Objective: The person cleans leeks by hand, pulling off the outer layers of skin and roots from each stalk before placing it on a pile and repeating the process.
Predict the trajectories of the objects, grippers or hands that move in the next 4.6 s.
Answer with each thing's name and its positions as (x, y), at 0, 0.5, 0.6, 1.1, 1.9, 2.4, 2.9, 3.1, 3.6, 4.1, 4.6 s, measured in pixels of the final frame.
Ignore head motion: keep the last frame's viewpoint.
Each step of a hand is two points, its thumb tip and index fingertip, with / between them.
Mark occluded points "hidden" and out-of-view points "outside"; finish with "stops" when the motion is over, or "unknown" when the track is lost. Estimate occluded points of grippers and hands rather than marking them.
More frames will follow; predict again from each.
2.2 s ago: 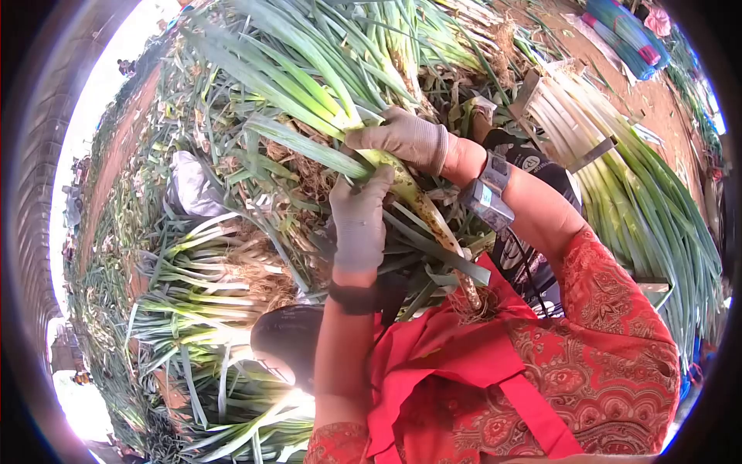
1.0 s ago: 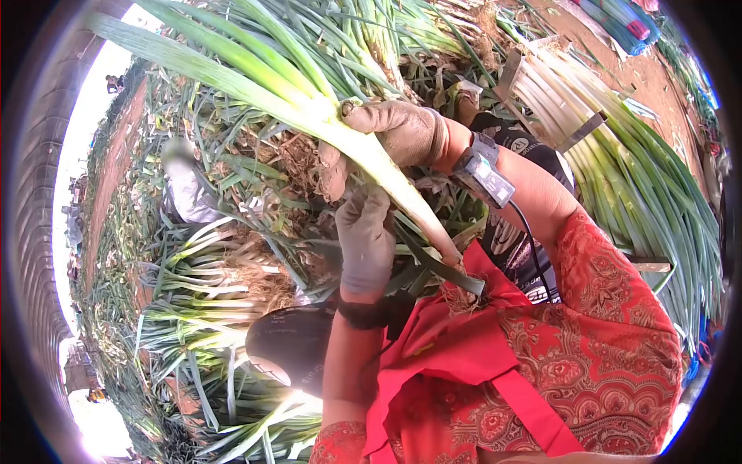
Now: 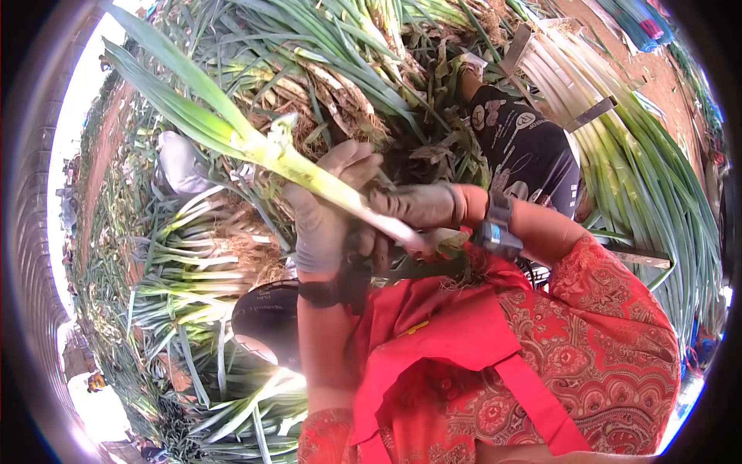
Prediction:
leek with long fanned green leaves: (296, 168) (211, 214) (194, 225) (183, 250) (260, 196) (140, 290) (174, 290) (172, 284) hidden hidden hidden
leek with short yellowish leaves: hidden hidden hidden hidden hidden hidden hidden (274, 90) (274, 90) (275, 103) (246, 120)
left hand: (285, 184)/(348, 153) (151, 195)/(175, 190) (143, 210)/(166, 202) (138, 247)/(159, 239) (237, 212)/(280, 230) (124, 285)/(141, 279) (151, 294)/(156, 289) (212, 278)/(213, 272) (220, 253)/(226, 252) (216, 247)/(211, 264) (217, 225)/(215, 227)
right hand: (372, 197)/(367, 252) (338, 252)/(355, 271) (367, 261)/(380, 270) (484, 192)/(482, 168) (239, 160)/(226, 146) (358, 185)/(367, 169) (324, 162)/(331, 154) (292, 108)/(297, 100) (282, 100)/(295, 85) (287, 113)/(300, 96) (275, 142)/(288, 130)

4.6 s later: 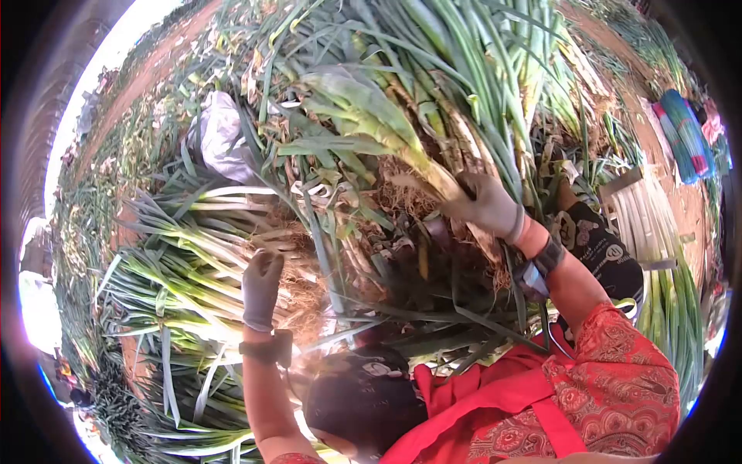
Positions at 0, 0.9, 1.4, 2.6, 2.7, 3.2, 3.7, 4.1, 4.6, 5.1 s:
leek with short yellowish leaves: (417, 160) (574, 233) (590, 198) (521, 244) (560, 265) (560, 211) (535, 290) (506, 276) (501, 239) (518, 265)
left hand: (281, 257)/(270, 253) (544, 249)/(525, 228) (485, 314)/(474, 311) (501, 278)/(434, 279) (496, 256)/(420, 245) (539, 261)/(524, 240) (558, 223)/(564, 276) (553, 335)/(549, 329) (535, 292)/(515, 256) (514, 294)/(505, 249)
right hand: (444, 209)/(453, 197) (573, 310)/(561, 305) (597, 305)/(574, 304) (575, 337)/(559, 334) (568, 340)/(555, 336) (595, 318)/(564, 313) (568, 353)/(531, 364) (574, 368)/(538, 384) (549, 347)/(533, 355) (549, 354)/(536, 360)

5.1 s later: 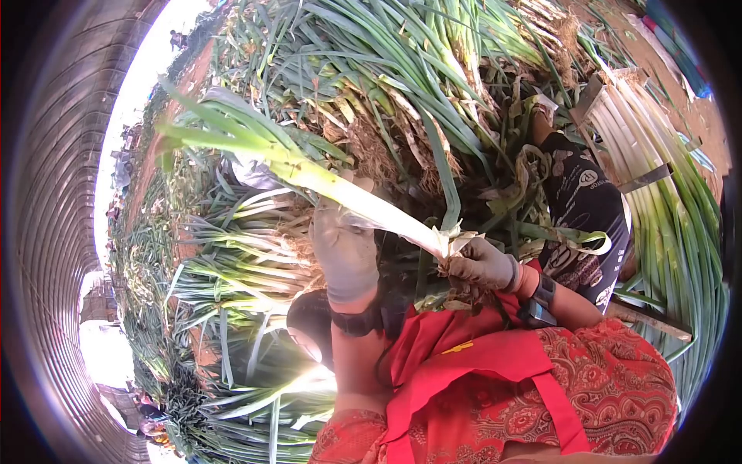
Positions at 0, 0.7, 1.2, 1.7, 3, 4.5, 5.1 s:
leek with short yellowish leaves: (325, 183) (329, 201) (328, 163) (333, 185) (307, 211) (220, 272) (237, 297)
left hand: (327, 201)/(338, 178) (344, 214)/(349, 217) (374, 225)/(388, 224) (384, 212)/(374, 199) (231, 191)/(266, 182) (163, 295)/(181, 273) (217, 293)/(225, 298)
right hand: (449, 267)/(448, 276) (450, 272)/(452, 275) (460, 267)/(456, 270) (451, 281)/(448, 283) (360, 252)/(375, 254) (430, 240)/(438, 236) (394, 204)/(403, 198)

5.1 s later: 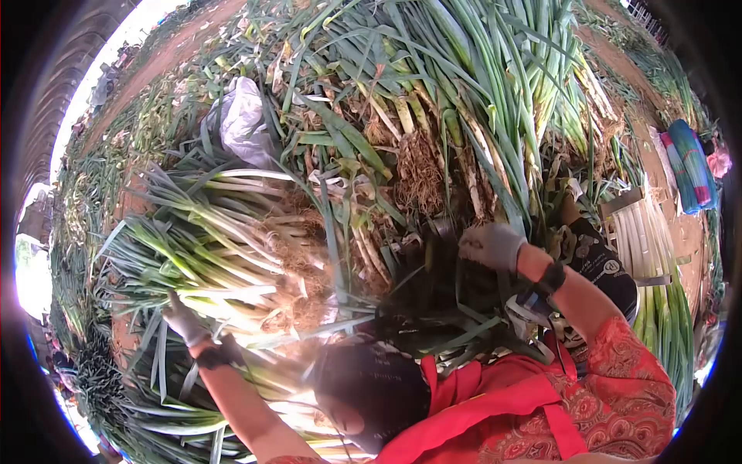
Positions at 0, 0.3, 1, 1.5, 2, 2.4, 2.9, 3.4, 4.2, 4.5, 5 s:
leek with short yellowish leaves: (191, 295) (204, 281) stops
leek with slender blue-green leaves: hidden hidden (323, 96) (333, 92) (488, 168) (525, 233) (548, 207) (511, 229) (534, 251) (541, 269) (521, 254)
left hand: (170, 286)/(176, 294) (247, 274)/(243, 268) (306, 255)/(307, 252) (316, 261)/(317, 258) (339, 230)/(341, 226) (511, 216)/(506, 207) (547, 200)/(539, 189) (498, 235)/(507, 235) (510, 240)/(511, 233) (529, 241)/(525, 228) (507, 241)/(507, 232)
right hand: (463, 252)/(467, 246) (409, 169)/(412, 166) (333, 115)/(344, 117) (361, 121)/(360, 116) (533, 254)/(528, 246) (578, 336)/(588, 314) (560, 298)/(549, 283) (546, 311)/(549, 288) (577, 338)/(565, 317) (571, 303)/(565, 278) (539, 277)/(543, 266)

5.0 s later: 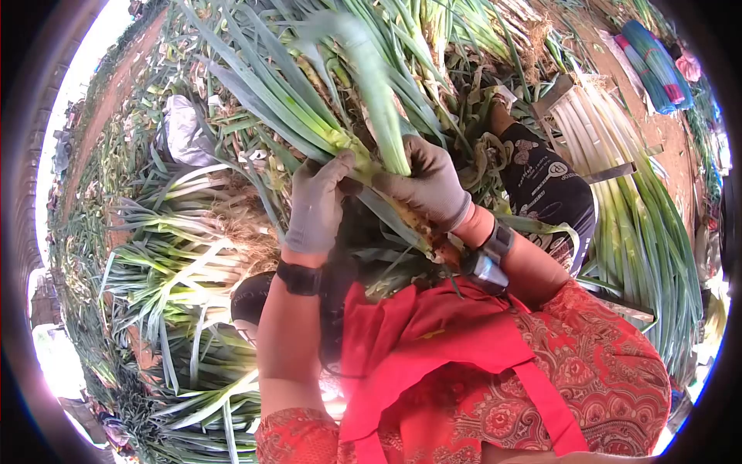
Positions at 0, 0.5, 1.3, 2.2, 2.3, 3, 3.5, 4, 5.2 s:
leek with slender blue-green leaves: (357, 162) (361, 171) (365, 195) (382, 160) (370, 157) (367, 179) (381, 147) (366, 157) (190, 238)
left hand: (340, 156)/(348, 147) (336, 158)/(342, 147) (336, 199)/(353, 157) (361, 160)/(368, 148) (367, 173)/(370, 155) (351, 184)/(369, 156) (357, 141)/(368, 125) (355, 141)/(393, 153) (145, 209)/(161, 214)
right hand: (379, 180)/(384, 167) (490, 202)/(493, 193) (393, 223)/(392, 228) (393, 183)/(401, 111) (349, 178)/(339, 95) (403, 138)/(396, 119) (396, 90)/(374, 83) (434, 119)/(415, 113) (584, 324)/(579, 310)

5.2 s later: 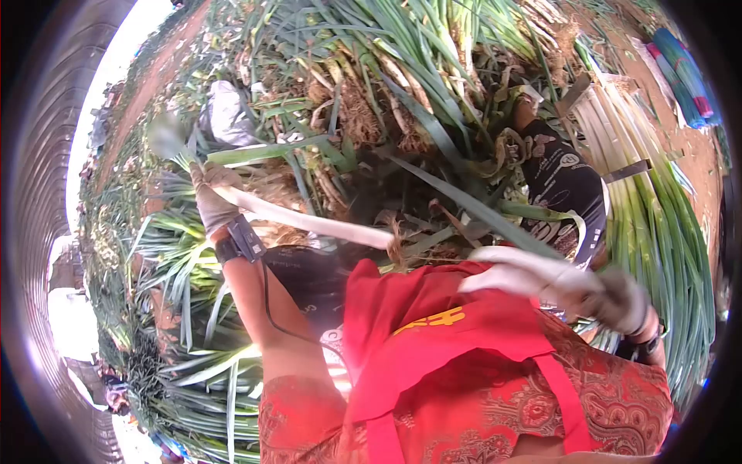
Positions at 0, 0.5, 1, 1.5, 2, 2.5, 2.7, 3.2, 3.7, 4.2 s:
leek with slender blue-green leaves: (226, 194) (243, 181) (170, 306) (208, 375) (248, 350) hidden hidden hidden hidden hidden
leek with dark green leaves: hidden hidden hidden hidden hidden (339, 62) (339, 62) (334, 60) (335, 92) (369, 131)
left hand: (190, 166)/(204, 171) (194, 157)/(253, 163) (171, 291)/(175, 283) (204, 371)/(212, 375) (241, 353)/(235, 362) (183, 201)/(180, 184) (275, 153)/(272, 141) (347, 168)/(341, 151) (345, 169)/(338, 155) (396, 196)/(388, 183)
right hand: (577, 302)/(575, 291) (317, 164)/(293, 87) (447, 86)/(446, 98) (441, 119)/(446, 138) (444, 122)/(458, 110) (420, 243)/(427, 238) (394, 149)/(400, 145) (349, 81)/(363, 76) (393, 140)/(406, 131) (412, 184)/(428, 182)

